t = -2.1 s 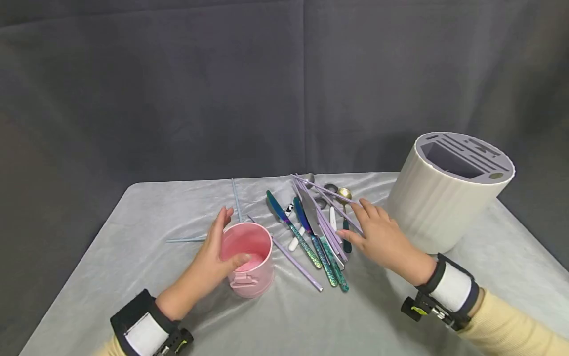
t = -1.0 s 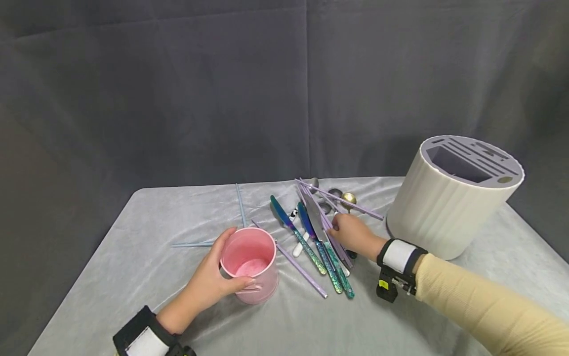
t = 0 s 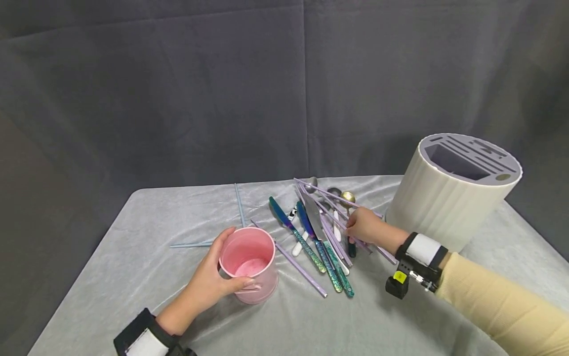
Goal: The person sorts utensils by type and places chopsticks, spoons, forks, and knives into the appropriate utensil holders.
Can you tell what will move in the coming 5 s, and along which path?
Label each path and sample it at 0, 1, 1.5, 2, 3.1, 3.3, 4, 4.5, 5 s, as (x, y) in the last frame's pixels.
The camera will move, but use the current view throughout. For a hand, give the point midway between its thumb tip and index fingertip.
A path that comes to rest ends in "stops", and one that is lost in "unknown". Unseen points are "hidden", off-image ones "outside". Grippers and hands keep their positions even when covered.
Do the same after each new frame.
purple chopstick: (340, 225) (298, 176) (244, 203) (241, 229) (253, 222) stops
right hand: (344, 230) (292, 215) (248, 238) (244, 245) (314, 219) (340, 221) (355, 227) (371, 237) (337, 235)

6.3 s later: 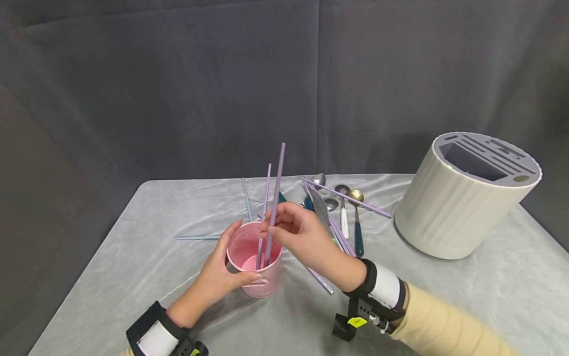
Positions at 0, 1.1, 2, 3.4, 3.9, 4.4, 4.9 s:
purple chopstick: (275, 205) (257, 217) stops
purple chopstick: (316, 276) (316, 276) (295, 251) (306, 209) (290, 184) (277, 208) (276, 223)
right hand: (270, 222) (304, 226) (307, 264) (303, 230) (279, 214) (268, 230) (266, 231)

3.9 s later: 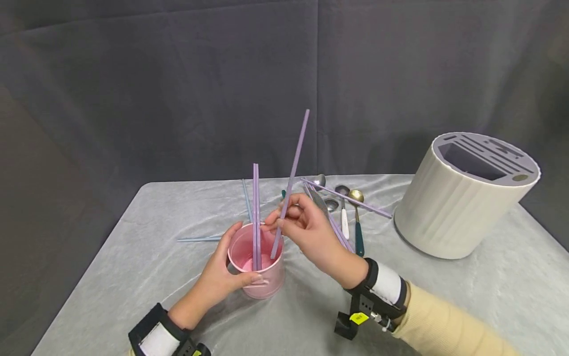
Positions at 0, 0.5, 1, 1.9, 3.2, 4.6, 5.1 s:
purple chopstick: (291, 184) (278, 208) (278, 223) (261, 220) stops
purple chopstick: (335, 226) (335, 226) (335, 226) hidden (336, 229) (301, 189) (280, 201)
right hand: (280, 215) (268, 230) (267, 231) (296, 222) (340, 228) (285, 214) (275, 233)

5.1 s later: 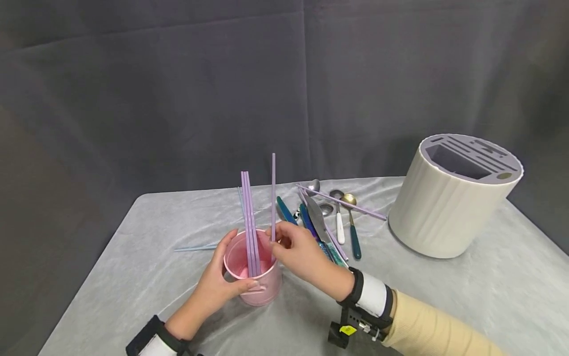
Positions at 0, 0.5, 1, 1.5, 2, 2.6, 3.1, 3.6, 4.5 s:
purple chopstick: (274, 206) (276, 221) (250, 223) stops
left hand: (250, 250) (249, 250) (249, 249) (248, 248) (242, 246) (322, 251) (342, 255) (336, 249) unknown
right hand: (270, 238) (272, 235) (349, 210) (517, 170) (492, 177) (482, 176) stops

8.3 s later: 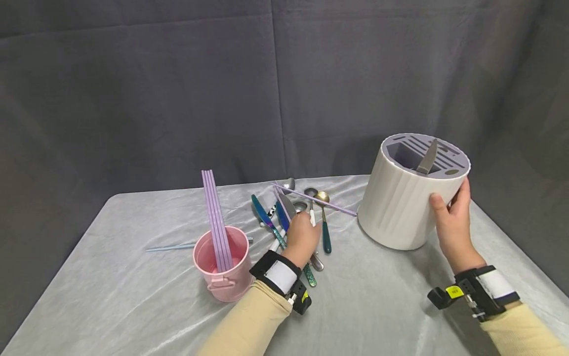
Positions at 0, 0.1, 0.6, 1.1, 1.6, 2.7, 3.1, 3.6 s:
silver table knife: hidden (293, 221) (294, 221) (296, 222) (299, 220) (325, 197) (336, 187) (351, 125)

